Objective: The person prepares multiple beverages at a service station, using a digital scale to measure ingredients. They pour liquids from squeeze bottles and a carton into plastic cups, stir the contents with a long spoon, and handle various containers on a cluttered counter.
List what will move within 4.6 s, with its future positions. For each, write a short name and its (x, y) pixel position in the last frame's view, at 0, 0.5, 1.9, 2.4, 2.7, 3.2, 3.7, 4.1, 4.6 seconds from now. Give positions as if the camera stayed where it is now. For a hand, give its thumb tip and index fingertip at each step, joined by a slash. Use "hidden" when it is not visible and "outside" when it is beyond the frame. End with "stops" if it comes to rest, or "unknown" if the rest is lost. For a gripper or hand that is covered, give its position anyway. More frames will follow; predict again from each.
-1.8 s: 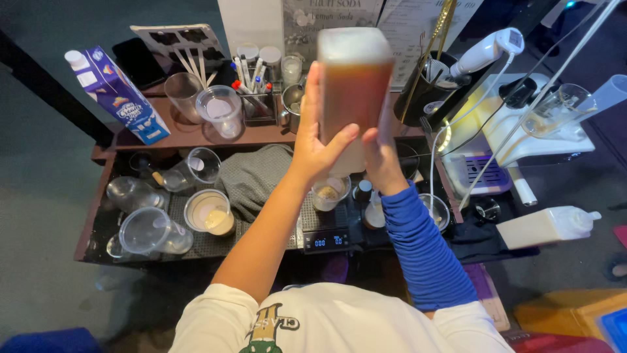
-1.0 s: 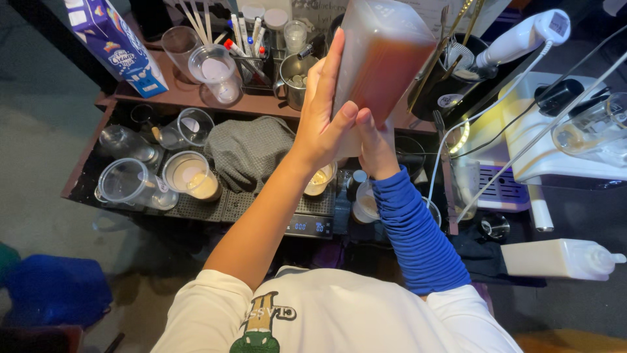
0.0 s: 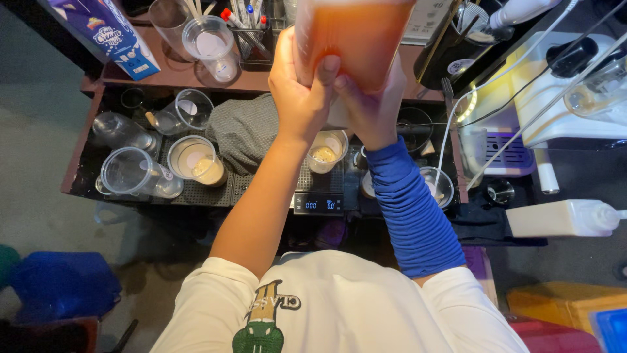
large square squeeze bottle of amber syrup: (348, 47) (344, 46) (344, 27) (352, 31) (356, 31) (333, 35) (327, 42) (304, 63) (281, 78)
left hand: (335, 61)/(313, 26) (330, 49)/(312, 19) (318, 46)/(316, 5) (314, 48)/outside (318, 50)/outside (308, 55)/outside (299, 61)/(297, 14) (283, 74)/(288, 56) (263, 88)/(269, 71)
right hand: (339, 79)/(360, 38) (338, 69)/(368, 26) (329, 65)/(377, 17) (330, 66)/(382, 11) (332, 67)/(383, 10) (321, 72)/(376, 6) (316, 75)/(364, 14) (295, 90)/(329, 66) (331, 75)/(325, 60)

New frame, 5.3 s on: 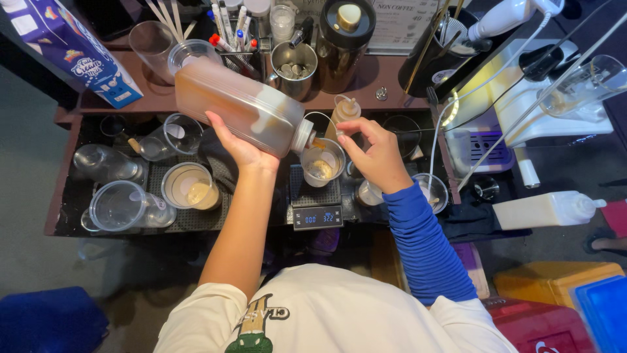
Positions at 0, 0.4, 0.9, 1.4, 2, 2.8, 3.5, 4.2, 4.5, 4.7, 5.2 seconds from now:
large square squeeze bottle of amber syrup: (243, 108) (244, 108) (247, 106) (251, 105) (251, 101) (248, 101) (242, 87) (248, 100) (229, 96) (187, 94) (179, 117)
gray waffle cloth: (218, 157) (218, 157) (218, 157) (218, 157) (218, 157) (218, 157) (218, 157) (218, 157) (218, 157) (264, 177) (242, 152)
left hand: (205, 117)/(235, 91) (207, 117)/(235, 91) (209, 114)/(239, 88) (214, 112)/(246, 87) (215, 109)/(246, 83) (211, 110)/(242, 83) (206, 110)/(235, 75) (211, 115)/(244, 86) (192, 110)/(224, 81) (151, 113)/(187, 78) (146, 128)/(177, 106)
right hand: (341, 138)/(340, 126) (339, 143)/(339, 131) (339, 145)/(339, 135) (339, 149)/(340, 137) (335, 148)/(336, 138) (366, 148)/(362, 126) (387, 168)/(379, 146) (431, 240)/(425, 230) (300, 227)/(293, 219) (279, 209)/(283, 197) (271, 171)/(270, 165)

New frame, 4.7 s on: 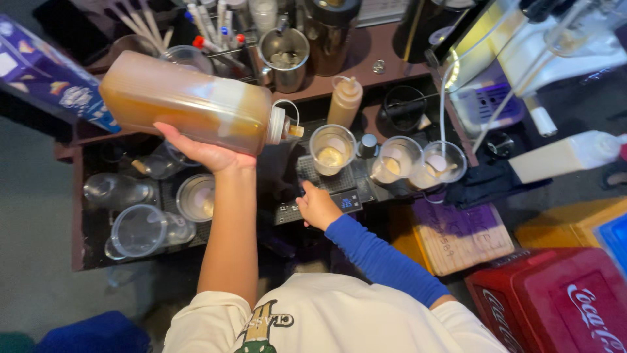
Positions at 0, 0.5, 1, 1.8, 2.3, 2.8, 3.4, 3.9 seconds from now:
large square squeeze bottle of amber syrup: (192, 104) (196, 132) (208, 134) outside (417, 1) (392, 2) (382, 21) (382, 21)
gray waffle cloth: (284, 172) (261, 153) (269, 147) (256, 146) stops
left hand: (161, 130)/(186, 88) (158, 147)/(181, 118) (177, 150)/(190, 128) (339, 51)/(392, 64) (255, 164)/(299, 161) (253, 197)/(280, 187) (339, 154)/(350, 141) outside
right hand: (300, 201)/(301, 188) (286, 165)/(283, 159) (291, 166)/(284, 162) (465, 50)/outside (414, 4)/outside outside outside outside

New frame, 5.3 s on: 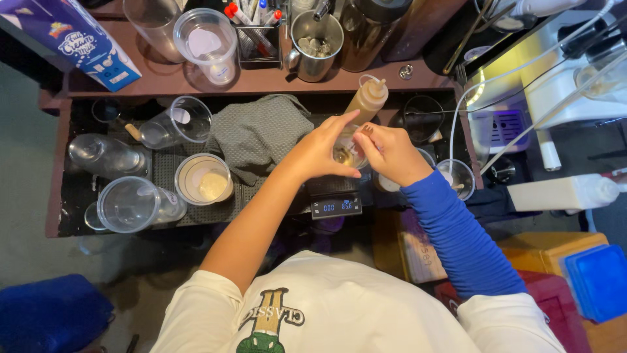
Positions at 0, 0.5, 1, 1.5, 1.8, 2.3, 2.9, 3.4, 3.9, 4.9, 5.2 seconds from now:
clear plastic cup with drink mix: (350, 150) (348, 153) (347, 152) (344, 153) (344, 153) (342, 153) stops
left hand: (358, 180)/(358, 112) (356, 181)/(357, 112) (354, 181)/(354, 111) (353, 181)/(353, 112) (353, 182)/(353, 111) (351, 183)/(353, 113) (351, 182)/(351, 113) (341, 192)/(334, 119) (345, 185)/(330, 118) stops
right hand: (358, 138)/(358, 141) (352, 136)/(353, 136) (352, 132)/(354, 135) (354, 132)/(355, 137) (352, 133)/(354, 139) (353, 133)/(354, 137) (345, 140)/(346, 137) (341, 144)/(345, 145) (345, 143)/(344, 140) (348, 141)/(350, 144) (348, 142)/(354, 146)

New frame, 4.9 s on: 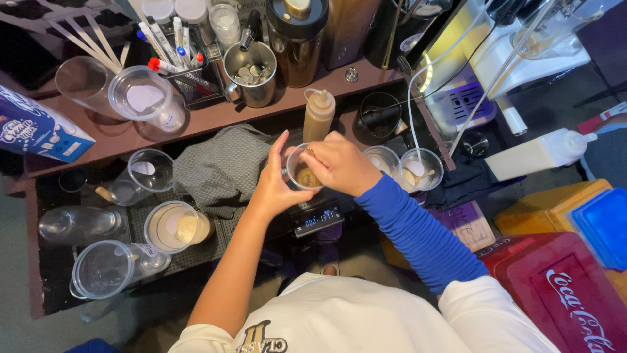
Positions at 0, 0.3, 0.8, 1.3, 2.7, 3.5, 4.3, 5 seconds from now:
clear plastic cup with drink mix: (307, 169) (308, 168) (309, 167) (308, 166) (319, 161) (317, 163) stops
long twisted bar spoon: (309, 162) (313, 161) (314, 160) (314, 158) (323, 155) (315, 161) stops
left hand: (317, 193)/(286, 131) (317, 195)/(287, 132) (317, 193)/(288, 130) (315, 191)/(287, 128) (322, 190)/(296, 120) (318, 188)/(291, 121) (320, 189)/(294, 124) (319, 192)/(295, 127)
right hand: (306, 153)/(309, 155) (307, 154)/(314, 155) (308, 154)/(309, 153) (310, 154)/(314, 154) (314, 155)/(312, 153) stops

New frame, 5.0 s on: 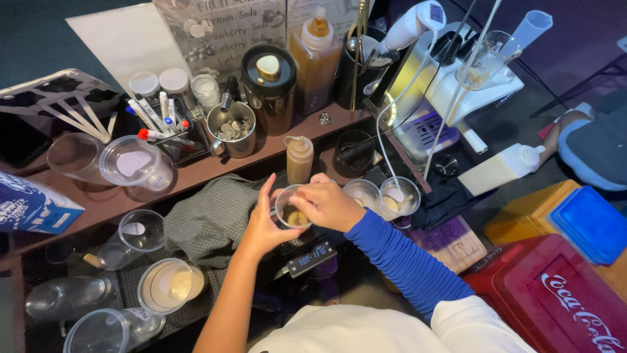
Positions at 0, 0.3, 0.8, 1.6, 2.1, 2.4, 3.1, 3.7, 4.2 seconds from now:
long twisted bar spoon: (298, 203) (298, 199) (298, 195) (299, 203) (317, 190) (324, 194) (317, 252) (298, 262) (264, 264)
gray waffle cloth: (211, 219) (211, 219) (211, 219) (211, 219) (211, 219) (211, 219) (225, 223) (230, 219) (219, 218)
left hand: (304, 230)/(273, 174) (305, 234)/(274, 175) (305, 237)/(274, 182) (305, 241)/(277, 184) (313, 233)/(280, 187) (312, 234)/(281, 186) (269, 249)/(265, 255) (252, 265)/(252, 259) (249, 244)/(251, 251)
right hand: (297, 197)/(297, 198) (293, 198)/(296, 198) (293, 198)/(293, 198) (295, 200)/(296, 198) (317, 185)/(317, 189) (339, 181)/(335, 188) (379, 258)/(366, 256) (340, 277)/(331, 272) (305, 285)/(295, 278)

